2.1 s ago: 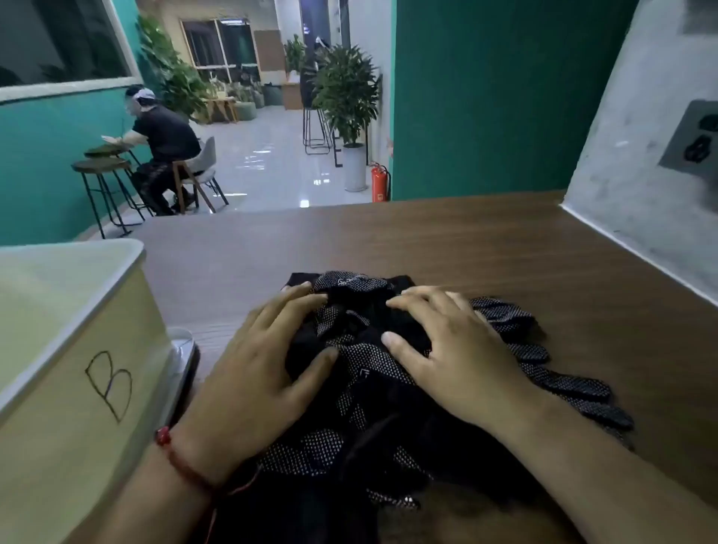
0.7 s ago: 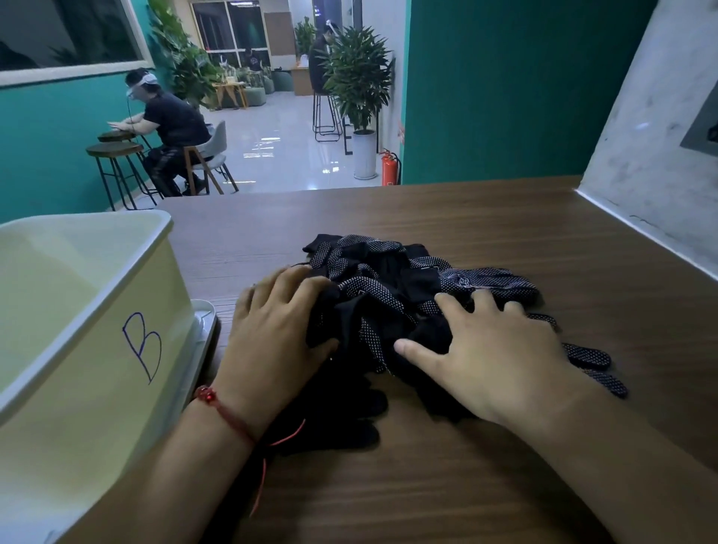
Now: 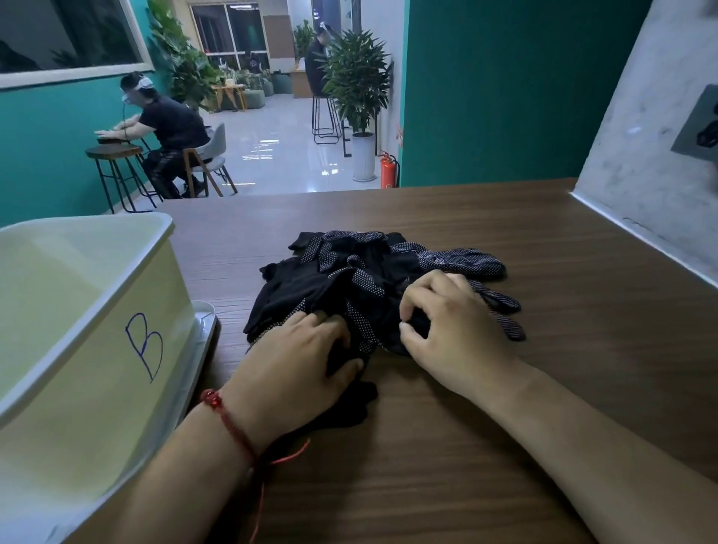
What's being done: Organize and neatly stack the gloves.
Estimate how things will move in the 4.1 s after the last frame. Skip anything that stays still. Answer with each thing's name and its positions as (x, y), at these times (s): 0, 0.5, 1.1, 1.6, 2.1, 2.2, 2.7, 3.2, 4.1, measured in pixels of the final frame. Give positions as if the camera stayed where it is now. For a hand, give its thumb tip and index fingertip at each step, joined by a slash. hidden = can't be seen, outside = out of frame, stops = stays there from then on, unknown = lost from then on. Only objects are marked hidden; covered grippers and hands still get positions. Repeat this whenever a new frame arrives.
pile of black dotted gloves: (359, 280) (357, 265) (345, 260) (344, 248) stops
black dotted glove: hidden hidden hidden (383, 281) (388, 300) (397, 314) (428, 358) (439, 373) (420, 387)
black dotted glove: (480, 303) (474, 298) (489, 290) stops
black dotted glove: hidden (291, 281) (284, 296) (265, 298) (269, 313) stops
left hand: (363, 362)/(343, 348) (317, 308)/(296, 282) (324, 327)/(316, 314) (319, 318)/(307, 308) (370, 333)/(361, 313) (372, 327)/(349, 294) (367, 347)/(370, 332) (398, 375)/(416, 343) (368, 364)/(388, 346)
right hand: (403, 328)/(408, 322) (382, 343)/(386, 296) (398, 325)/(381, 312) (392, 321)/(385, 294) (408, 292)/(408, 287) (412, 279)/(408, 275) (422, 323)/(435, 328) (448, 309)/(466, 301) (414, 345)/(426, 344)

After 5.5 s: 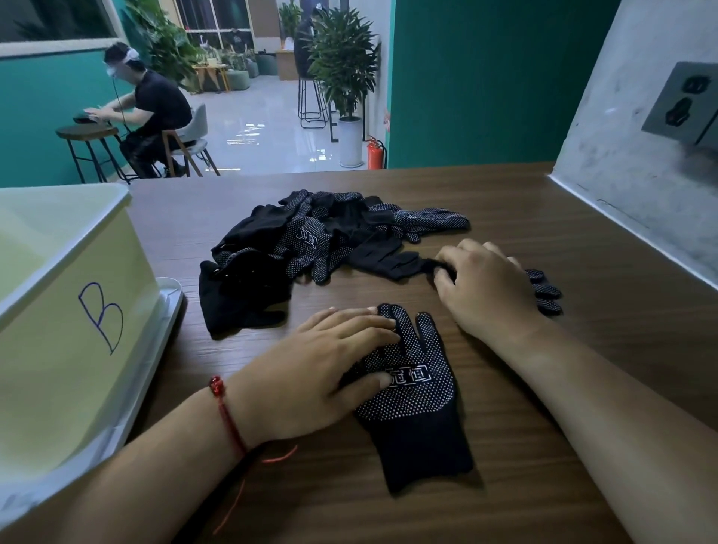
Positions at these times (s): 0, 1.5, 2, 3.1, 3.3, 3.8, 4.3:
black dotted glove: (505, 280) (382, 307) (393, 345) (405, 330) (404, 329) (404, 345) (412, 348)
left hand: (391, 375)/(400, 335) (331, 233)/(411, 256) (337, 251)/(406, 280) (372, 365)/(371, 327) (377, 375)/(374, 325) (370, 362)/(383, 340) (410, 381)/(401, 328)
right hand: (442, 267)/(442, 269) (417, 318)/(399, 319) (420, 377)/(395, 375) (426, 378)/(401, 357) (422, 345)/(411, 337) (412, 339)/(405, 334) (407, 343)/(402, 288)

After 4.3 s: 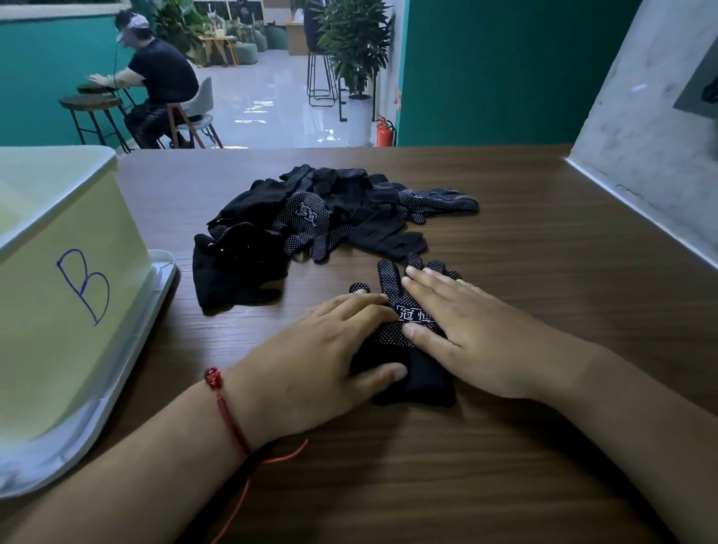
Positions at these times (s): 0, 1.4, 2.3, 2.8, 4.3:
black dotted glove: (409, 331) (437, 344) (413, 337) stops
black dotted glove: (237, 267) (243, 257) (273, 281) (307, 300) (291, 319)
left hand: (407, 366)/(400, 310) (262, 283)/(249, 266) (235, 212)/(258, 215) (293, 237)/(323, 237) (283, 236)/(266, 235)
right hand: (405, 326)/(404, 269) (416, 330)/(400, 272) (340, 276)/(336, 238) (339, 270)/(340, 237) (313, 324)/(285, 260)

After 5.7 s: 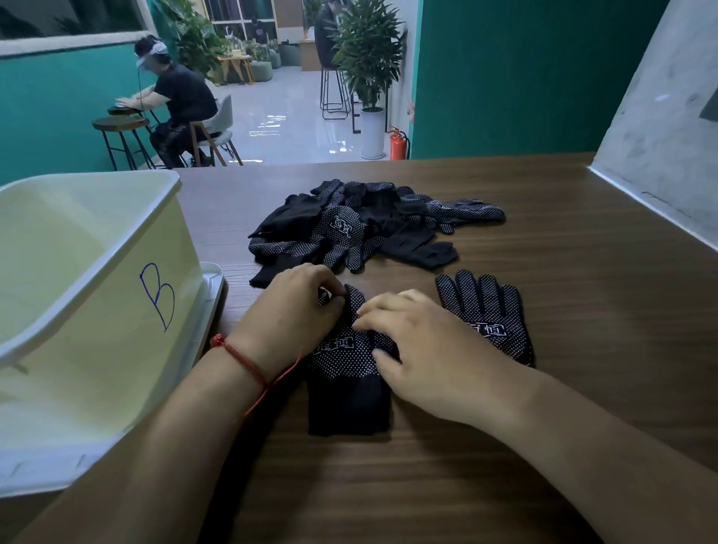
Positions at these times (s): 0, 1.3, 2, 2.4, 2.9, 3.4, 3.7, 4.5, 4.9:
black dotted glove: (286, 258) (286, 258) (297, 258) (326, 251) (401, 269) (439, 256) (456, 262) (480, 320) (479, 330)
left hand: (340, 297)/(343, 294) (366, 291)/(349, 271) (279, 276)/(284, 261) (336, 249)/(336, 231) (424, 306)/(435, 293) (403, 307)/(411, 277) (421, 307)/(435, 289) (467, 377)/(486, 365) (470, 391)/(486, 376)
right hand: (369, 346)/(348, 319) (412, 303)/(431, 264) (398, 300)/(408, 260) (377, 272)/(342, 299) (463, 213)/(378, 243) (508, 189)/(415, 211) (521, 186)/(431, 214) (531, 214)/(471, 252) (529, 217)/(485, 248)

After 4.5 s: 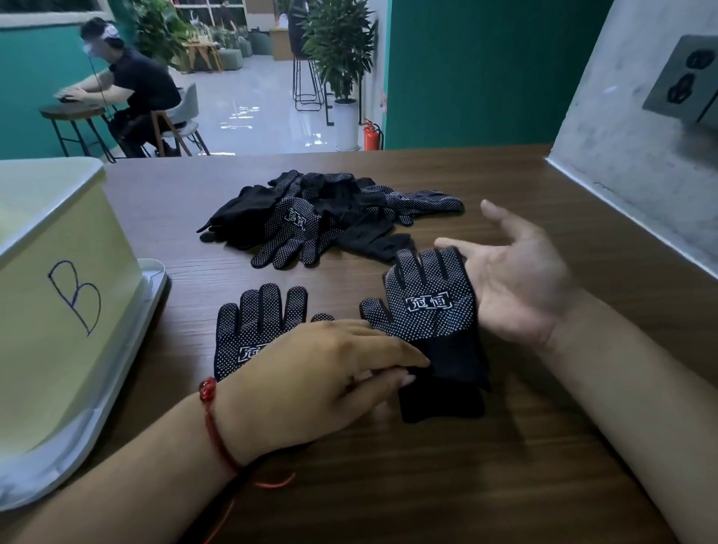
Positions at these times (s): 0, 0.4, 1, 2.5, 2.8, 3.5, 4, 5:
black dotted glove: (432, 312) (433, 322) (435, 333) (413, 349) stops
black dotted glove: (372, 239) (372, 239) (372, 239) (372, 239) (372, 239) (371, 237) (361, 260) (366, 264)
left hand: (408, 371)/(428, 358) (412, 385)/(429, 369) (417, 396)/(433, 378) (388, 338)/(395, 333) (284, 265)/(299, 267) (292, 280)/(295, 275) (297, 289)/(303, 274) (313, 295)/(320, 298)
right hand: (476, 202)/(423, 243) (475, 206)/(438, 239) (436, 230)/(413, 220) (396, 313)/(387, 271) (371, 277)/(367, 254) (351, 277)/(365, 253) (358, 278)/(351, 271) (371, 282)/(369, 284)

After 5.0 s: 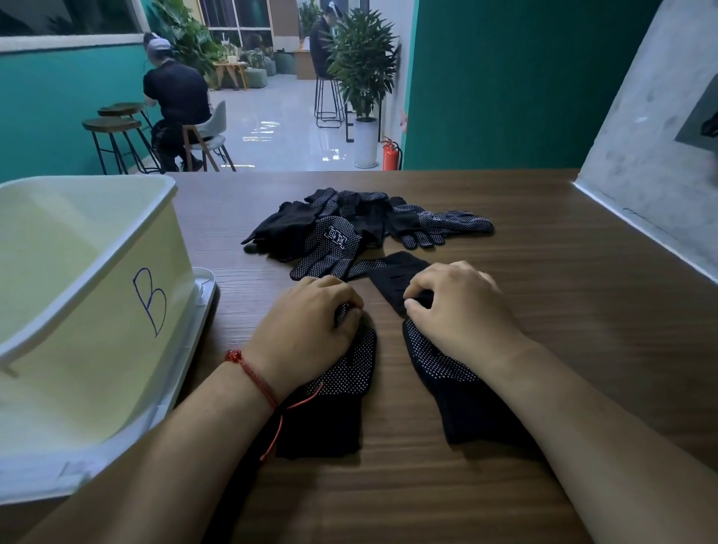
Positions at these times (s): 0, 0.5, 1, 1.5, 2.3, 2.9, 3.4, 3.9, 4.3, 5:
black dotted glove: (402, 280) (400, 280) (398, 279) (400, 256) (354, 292) (364, 255) (340, 272) (308, 318) (315, 347) (316, 363)
left hand: (359, 308)/(361, 312) (359, 312)/(366, 312) (361, 314)/(367, 311) (381, 303)/(375, 277) (338, 261)/(360, 267) (350, 246)/(393, 277) (318, 236)/(361, 247) (285, 243)/(331, 269) (285, 245)/(330, 283) (301, 248)/(320, 281)
right hand: (410, 299)/(408, 300) (411, 296)/(408, 301) (408, 299)/(407, 301) (416, 245)/(420, 246) (426, 234)/(426, 245) (403, 235)/(401, 251) (377, 278)/(357, 291) (344, 327)/(348, 337) (348, 368)/(350, 350) (340, 360)/(340, 336)

